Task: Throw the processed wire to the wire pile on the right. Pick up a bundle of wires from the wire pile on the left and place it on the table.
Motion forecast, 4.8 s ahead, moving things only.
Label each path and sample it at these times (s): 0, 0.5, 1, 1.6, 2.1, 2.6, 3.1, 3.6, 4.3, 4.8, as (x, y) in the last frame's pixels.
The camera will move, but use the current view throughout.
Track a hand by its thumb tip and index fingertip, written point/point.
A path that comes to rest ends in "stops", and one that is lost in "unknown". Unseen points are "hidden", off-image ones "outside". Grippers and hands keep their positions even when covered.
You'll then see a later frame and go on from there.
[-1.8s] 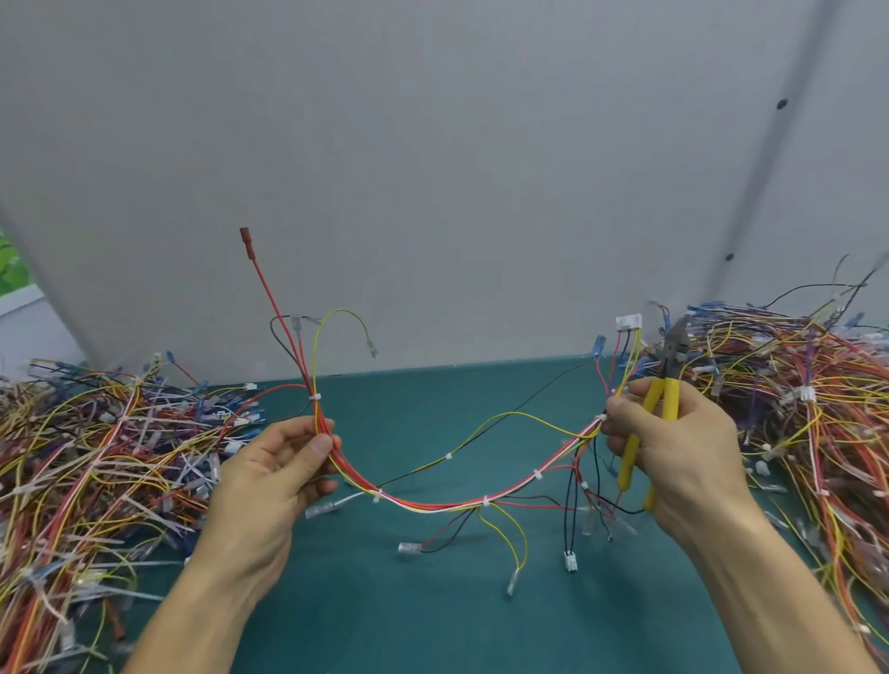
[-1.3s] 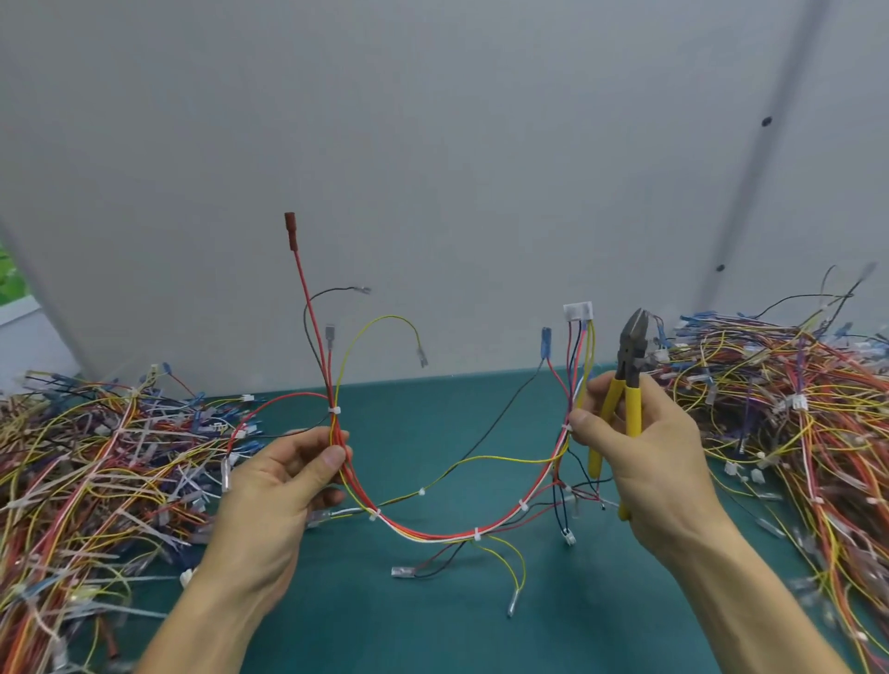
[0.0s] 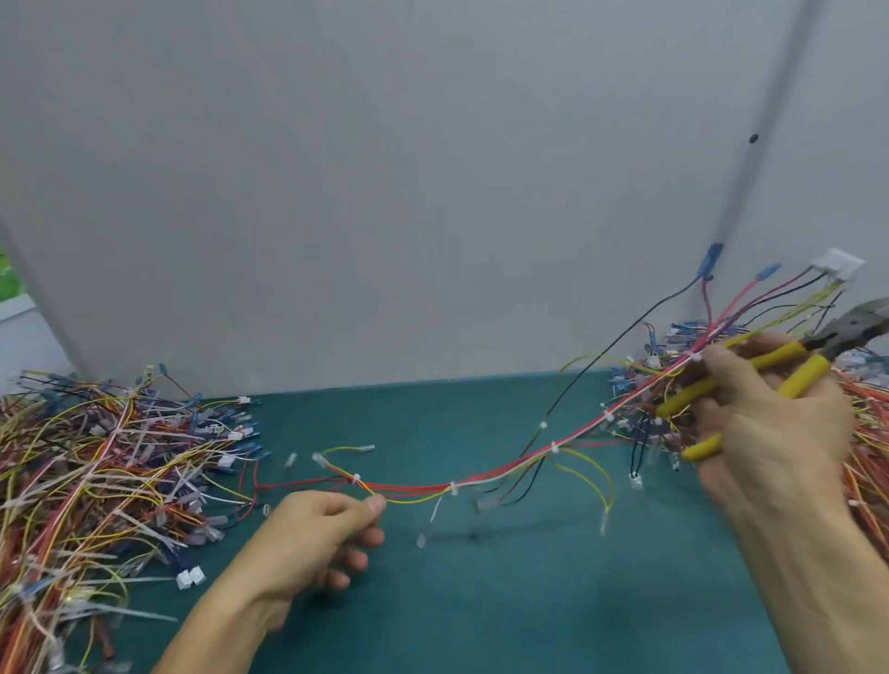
multicolored wire harness: (528, 459) (742, 472) outside hidden hidden hidden hidden hidden hidden hidden
multicolored wire harness with white cable ties: hidden hidden hidden hidden hidden hidden hidden hidden (66, 489) (54, 464)
yellow-handled cutting pliers: (799, 364) (754, 276) (727, 222) (640, 342) (474, 594) (468, 599) (469, 598) (466, 596) (465, 594) (460, 592)
left hand: (383, 500)/(379, 529) (380, 590)/(378, 554) (380, 600)/(378, 556) (381, 593)/(379, 552) (370, 602)/(353, 571) (228, 444)/(232, 447) (17, 545)/(21, 544) (195, 467)/(179, 479) (132, 396)/(143, 396) (73, 291)/(47, 271)

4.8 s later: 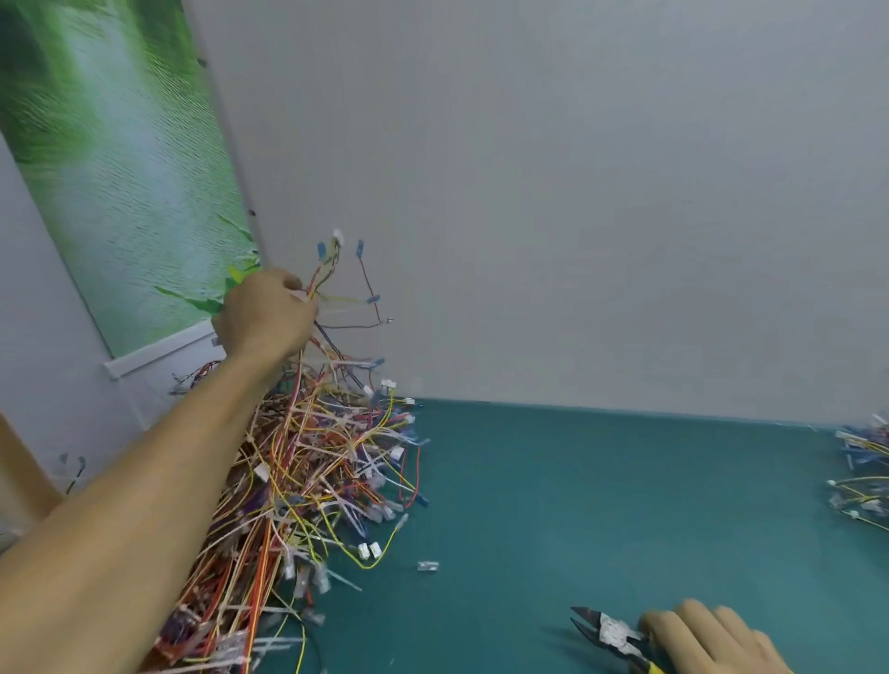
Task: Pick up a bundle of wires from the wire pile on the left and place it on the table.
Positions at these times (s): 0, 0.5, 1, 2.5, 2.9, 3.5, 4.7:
multicolored wire harness with white cable ties: (285, 431) (251, 401) (361, 233) (703, 528) (713, 525) (755, 543) (715, 600)
yellow-handled cutting pliers: (643, 659) (646, 660) (649, 661) outside outside outside outside
left hand: (312, 295)/(296, 278) (251, 236)/(249, 221) (352, 34)/(357, 63) (538, 468)/(551, 447) (519, 528)/(526, 493) (360, 591)/(372, 551) (458, 551)/(469, 557)
right hand: (655, 633)/(666, 655) (656, 633)/(669, 658) (651, 606)/(661, 651) outside outside outside outside

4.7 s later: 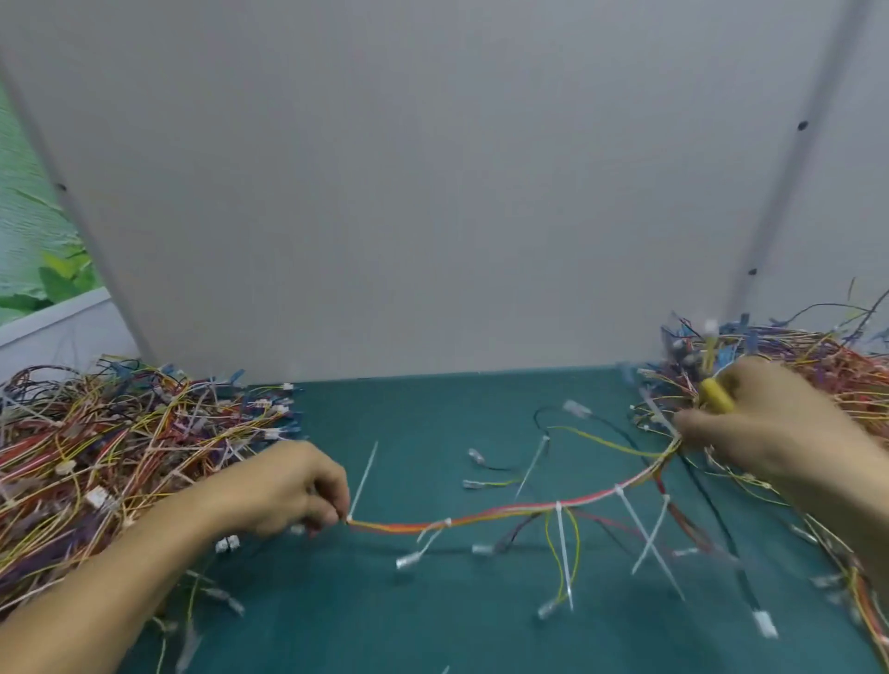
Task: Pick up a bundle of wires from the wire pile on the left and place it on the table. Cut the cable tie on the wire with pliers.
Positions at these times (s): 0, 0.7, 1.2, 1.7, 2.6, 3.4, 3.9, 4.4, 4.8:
multicolored wire harness with white cable ties: (535, 509) (527, 552) (532, 563) (538, 598) (480, 593) (494, 631) stops
yellow-handled cutting pliers: (713, 393) (686, 474) (627, 514) (636, 516) (601, 508) (539, 446) (585, 409) (662, 539) (655, 525)
left hand: (330, 518)/(340, 521) (290, 454)/(314, 444) (317, 511)/(339, 490) (386, 494)/(421, 463) (373, 502)/(370, 504) (392, 573)/(432, 550) (394, 556)/(418, 541) (396, 568)/(392, 552) (396, 529)/(395, 533)
right hand: (669, 422)/(702, 421) (660, 505)/(677, 487) (621, 519)/(630, 521) (627, 537)/(634, 540) (576, 525)/(595, 533) (552, 458)/(551, 455) (558, 420)/(582, 430) (637, 565)/(640, 541) (639, 532)/(666, 543)

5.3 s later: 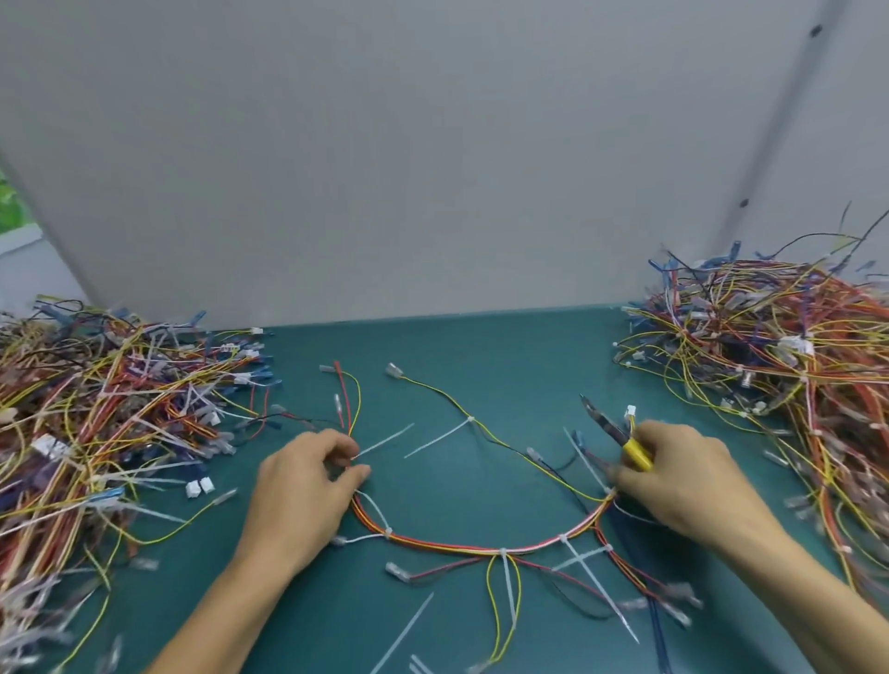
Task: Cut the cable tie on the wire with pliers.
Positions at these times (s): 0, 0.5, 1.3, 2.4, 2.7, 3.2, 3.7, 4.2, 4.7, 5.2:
multicolored wire harness with white cable ties: (472, 550) (479, 549) (420, 539) (415, 540) (481, 546) (406, 533) (408, 535) (402, 532) (410, 535) (411, 535)
yellow-handled cutting pliers: (635, 450) (678, 446) (685, 456) (660, 465) (664, 444) (714, 592) (691, 600) (662, 585) (662, 579) (677, 486)
white cable tie tails: hidden hidden hidden (585, 455) (535, 409) (557, 457) (581, 509) (587, 491) (585, 481) (571, 476)
left hand: (369, 470)/(363, 459) (466, 433)/(469, 429) (608, 449)/(603, 449) (586, 444)/(589, 432) (538, 418)/(552, 427) (593, 562)/(612, 532) (606, 531)/(609, 527) (604, 510)/(596, 521) (602, 495)/(599, 526) (555, 520)/(579, 506)
right hand: (610, 462)/(639, 467) (662, 483)/(658, 454) (664, 457)/(660, 436) (665, 453)/(657, 449) (638, 448)/(652, 445) (716, 602)/(678, 526) (749, 599)/(708, 587) (722, 587)/(697, 583) (716, 609)/(709, 606) (673, 490)/(648, 436)

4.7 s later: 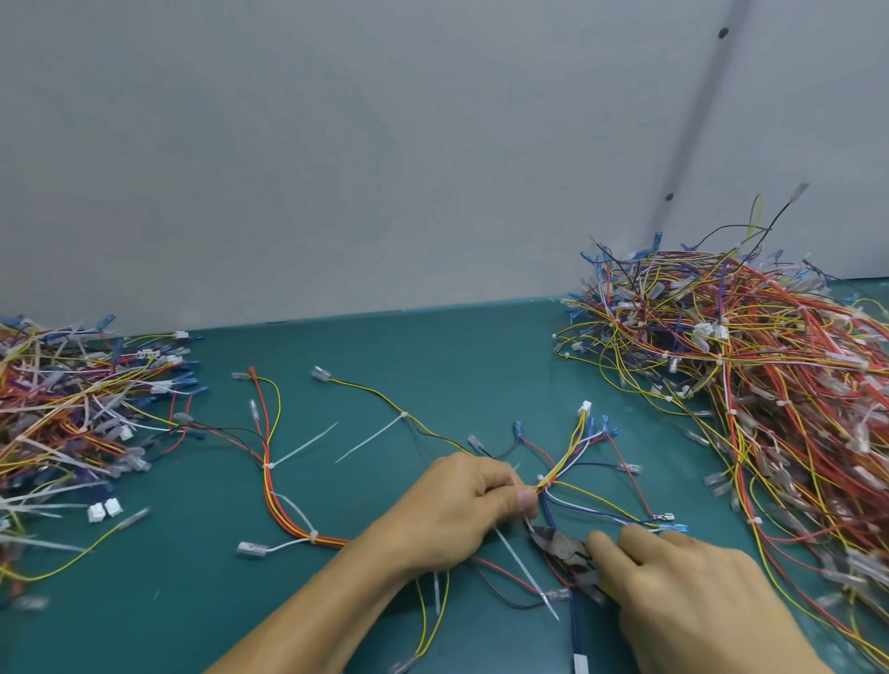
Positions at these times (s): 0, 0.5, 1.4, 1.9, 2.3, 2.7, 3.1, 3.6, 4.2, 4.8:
multicolored wire harness with white cable ties: (338, 543) (338, 544) (459, 534) (458, 535) (459, 534) (460, 533) (453, 535) (395, 538) stops
yellow-handled cutting pliers: (589, 566) (601, 473) (564, 521) (555, 515) (553, 514) (554, 514) (552, 515) (508, 537) (501, 538) (494, 539)
white cable tie tails: (517, 474) (504, 470) (481, 462) (481, 465) (480, 466) (482, 466) (467, 453) (434, 473) (391, 499) (390, 495)
left hand: (533, 487)/(530, 517) (487, 515)/(511, 499) (486, 481)/(481, 495) (485, 483)/(478, 500) (486, 482)/(479, 500) (485, 482)/(478, 499) (477, 461)/(480, 497) (373, 509)/(402, 497) (421, 501)/(423, 520) (419, 496)/(417, 514)
right hand: (637, 590)/(632, 587) (598, 477)/(575, 425) (582, 511)/(537, 480) (569, 497)/(522, 474) (601, 533)/(557, 513) (600, 532)/(558, 511) (587, 538)/(558, 516) (507, 548)/(527, 531) (512, 550)/(529, 538) (501, 547)/(517, 532)

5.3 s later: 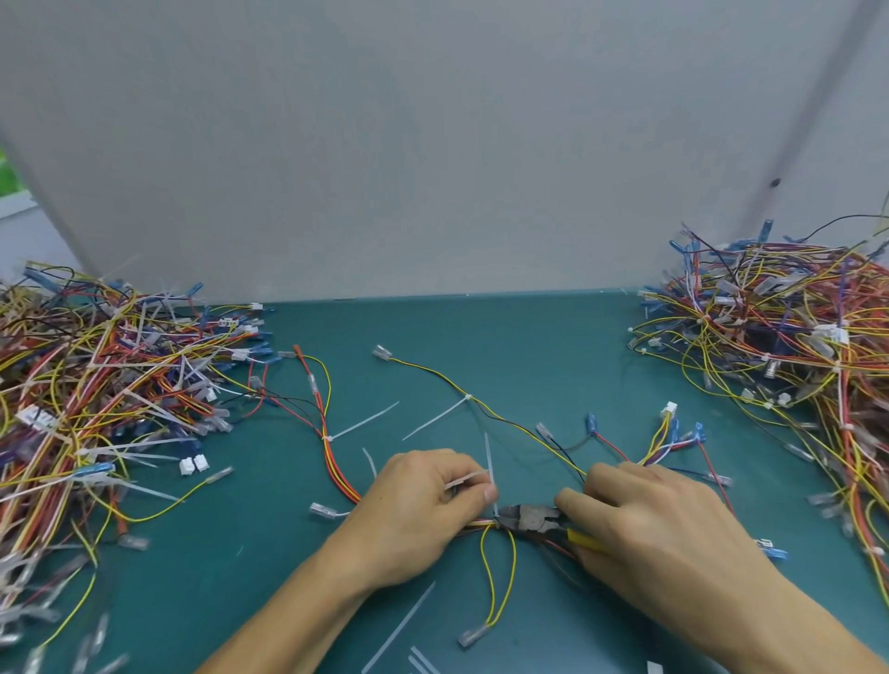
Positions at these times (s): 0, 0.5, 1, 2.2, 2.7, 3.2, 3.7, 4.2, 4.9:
multicolored wire harness with white cable ties: (472, 524) (475, 523) (451, 524) (420, 516) (386, 510) (385, 512) (384, 514) (382, 517) (455, 522)
yellow-handled cutting pliers: (569, 532) (565, 533) (527, 522) (473, 521) (460, 522) (461, 522) (459, 523) (458, 526) (472, 490)
white cable tie tails: (464, 479) (469, 478) (298, 380) (367, 458) (367, 460) (363, 460) (362, 458) (360, 455) (256, 381)
left hand: (492, 483)/(491, 506) (496, 473)/(482, 495) (318, 356)/(313, 370) (397, 480)/(400, 475) (404, 481)/(403, 484) (402, 481)/(403, 484) (402, 479)/(402, 483) (402, 476)/(401, 482) (275, 356)/(269, 363)
right hand: (583, 544)/(596, 532) (601, 568)/(607, 548) (537, 553)/(513, 501) (488, 537)/(506, 514) (475, 537)/(504, 519) (483, 535)/(497, 517) (478, 510)/(477, 513) (515, 567)/(500, 545) (481, 500)/(495, 500)

